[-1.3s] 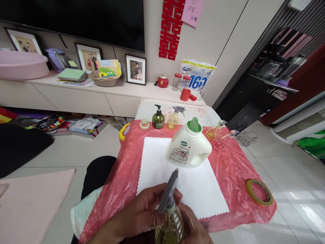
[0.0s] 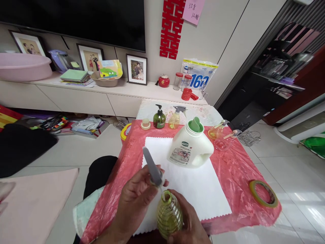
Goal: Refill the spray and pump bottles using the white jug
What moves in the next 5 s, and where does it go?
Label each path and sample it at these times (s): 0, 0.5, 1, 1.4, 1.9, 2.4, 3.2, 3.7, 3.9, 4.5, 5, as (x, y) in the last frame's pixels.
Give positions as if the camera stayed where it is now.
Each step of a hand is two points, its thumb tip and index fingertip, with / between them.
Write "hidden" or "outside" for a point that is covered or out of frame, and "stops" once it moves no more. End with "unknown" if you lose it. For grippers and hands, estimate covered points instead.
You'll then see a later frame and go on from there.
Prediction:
yellow ribbed spray bottle: (169, 215) (202, 203) (234, 173) (231, 144) (223, 132) (218, 128) (218, 127) (218, 126) (218, 125) (216, 124) (218, 121)
grey spray head with pale green collar: (153, 169) (151, 162) (154, 168) stops
left hand: (157, 184)/(157, 169) (154, 167)/(155, 162) (156, 174)/(158, 169) stops
right hand: outside/(168, 192) (205, 220)/(203, 185) (225, 178)/(240, 158) (223, 154)/(233, 129) (222, 138)/(227, 118) (223, 133)/(222, 115) (225, 130)/(221, 114) (224, 129)/(219, 113) (224, 128)/(219, 112) (225, 125)/(217, 112) (227, 122)/(215, 111)

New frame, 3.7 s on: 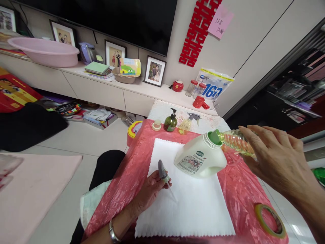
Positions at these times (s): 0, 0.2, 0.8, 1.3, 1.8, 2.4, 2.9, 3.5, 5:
yellow ribbed spray bottle: (239, 142) (238, 141) (238, 140) (240, 138) (244, 134) (246, 134) (233, 193) (194, 206) (184, 210)
grey spray head with pale green collar: (163, 171) (163, 171) (163, 171) (163, 171) (163, 171) (162, 171) (163, 169) (159, 163) (173, 178)
left hand: (165, 179)/(167, 174) (165, 179)/(166, 174) (165, 179)/(167, 174) (165, 179)/(167, 174) (165, 180)/(167, 175) (165, 180)/(167, 175) (166, 176)/(166, 171) (164, 169)/(163, 163) (178, 192)/(177, 181)
right hand: (245, 146)/(242, 130) (245, 146)/(242, 129) (248, 143)/(240, 128) (250, 141)/(238, 128) (256, 138)/(238, 126) (253, 140)/(238, 127) (229, 201)/(232, 173) (193, 212)/(197, 190) (179, 219)/(188, 193)

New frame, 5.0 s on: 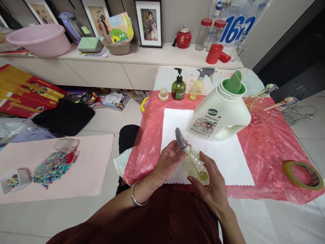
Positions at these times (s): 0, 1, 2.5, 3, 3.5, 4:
yellow ribbed spray bottle: (196, 167) (193, 167) (192, 168) (190, 168) stops
right hand: (191, 173)/(200, 153) (189, 174)/(197, 153) (188, 175)/(196, 154) (187, 175)/(194, 154) stops

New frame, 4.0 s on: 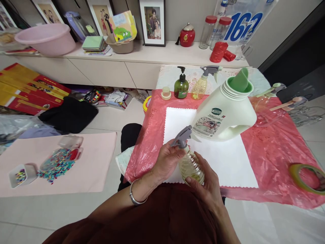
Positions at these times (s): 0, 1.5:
grey spray head with pale green collar: (183, 137) (183, 148)

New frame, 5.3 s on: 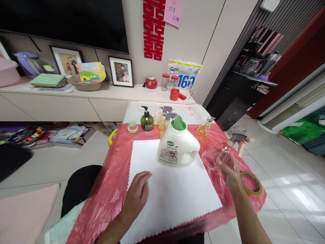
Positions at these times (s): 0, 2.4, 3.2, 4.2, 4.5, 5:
clear pink spray bottle: (215, 157) (182, 166) (167, 128) (162, 124) stops
grey spray head with pink trigger: (238, 139) (119, 173) (115, 174) stops
left hand: (145, 183)/(151, 176) (138, 177)/(141, 171) (137, 180)/(140, 171) (137, 180)/(141, 170) stops
right hand: (216, 159)/(219, 150) (204, 167)/(214, 143) (202, 134)/(201, 112) (202, 127)/(196, 111) stops

